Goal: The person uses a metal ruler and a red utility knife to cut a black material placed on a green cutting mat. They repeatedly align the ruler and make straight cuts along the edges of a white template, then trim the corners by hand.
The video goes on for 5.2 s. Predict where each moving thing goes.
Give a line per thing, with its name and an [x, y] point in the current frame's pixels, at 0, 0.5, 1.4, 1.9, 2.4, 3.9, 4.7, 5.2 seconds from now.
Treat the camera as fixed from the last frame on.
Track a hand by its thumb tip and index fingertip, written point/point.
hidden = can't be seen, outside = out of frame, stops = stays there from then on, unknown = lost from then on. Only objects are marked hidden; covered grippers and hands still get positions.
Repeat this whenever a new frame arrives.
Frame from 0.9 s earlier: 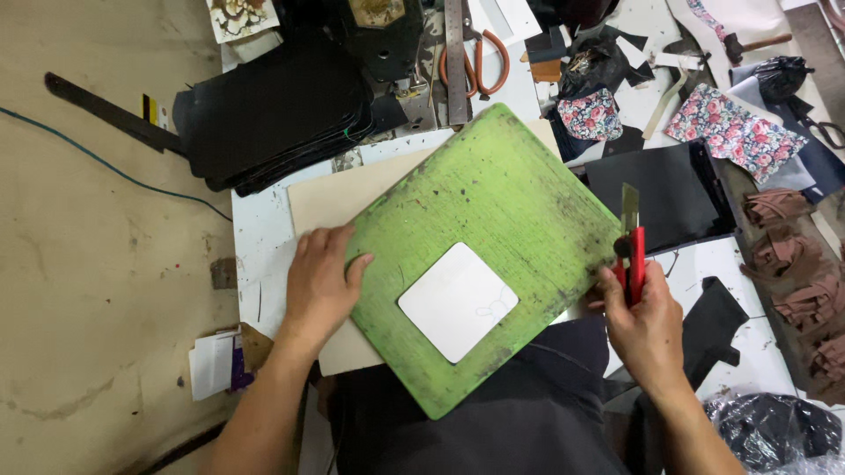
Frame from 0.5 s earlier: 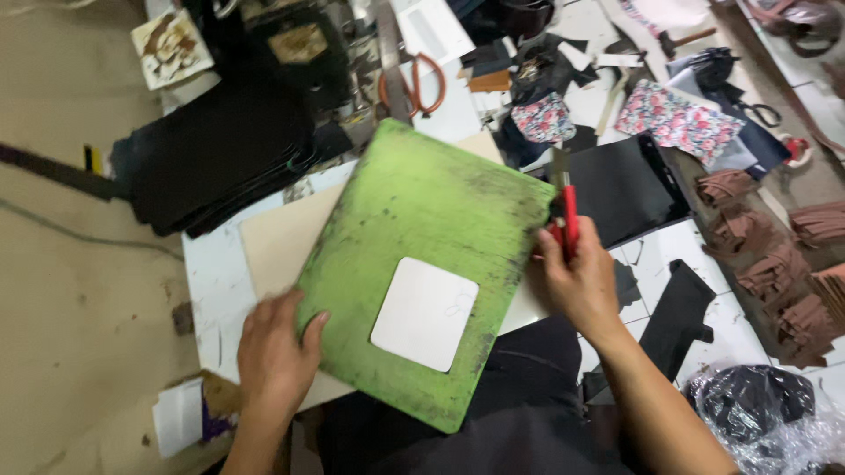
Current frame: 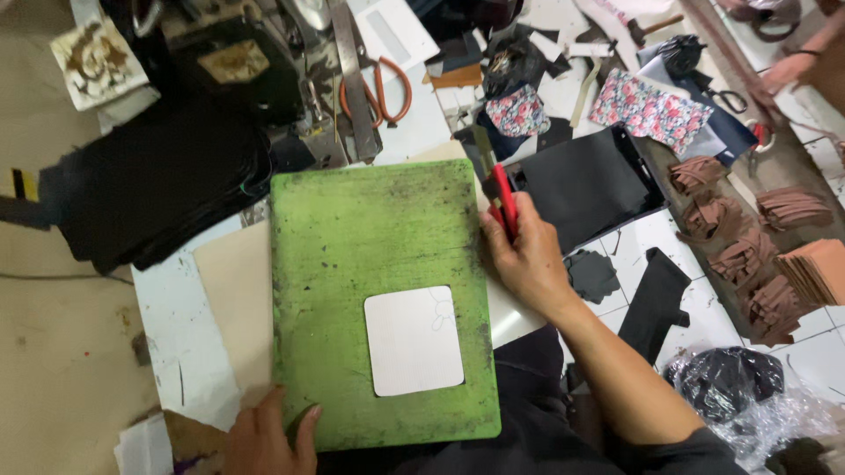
green cutting mat: [383, 301] [381, 282] stops
red utility knife: [499, 189] [518, 287] [488, 316] [489, 316] [490, 325] [493, 316] [481, 331] [480, 335]
left hand: [316, 412]/[279, 389] [436, 345]/[423, 315] [428, 340]/[440, 298] [431, 344]/[442, 296] [431, 336]/[441, 294] stops
right hand: [485, 217]/[498, 218] [513, 315]/[514, 289] [515, 344]/[495, 311] [532, 342]/[492, 312] [533, 360]/[492, 321] [528, 356]/[498, 311] [500, 378]/[489, 328] [502, 387]/[487, 334]

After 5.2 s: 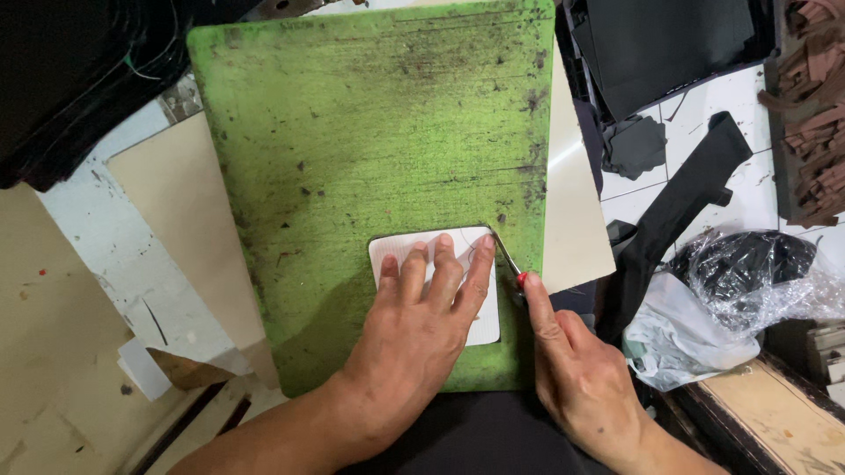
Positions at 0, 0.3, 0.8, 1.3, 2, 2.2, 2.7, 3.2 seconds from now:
red utility knife: [523, 280] [524, 285] [553, 252] [551, 238] [551, 242] [543, 244] [575, 233] [560, 226]
right hand: [545, 343]/[535, 285] [552, 357]/[536, 291] [587, 300]/[564, 250] [610, 262]/[556, 231] [615, 265]/[555, 237] [642, 252]/[547, 238] [625, 270]/[586, 230] [629, 257]/[576, 220]

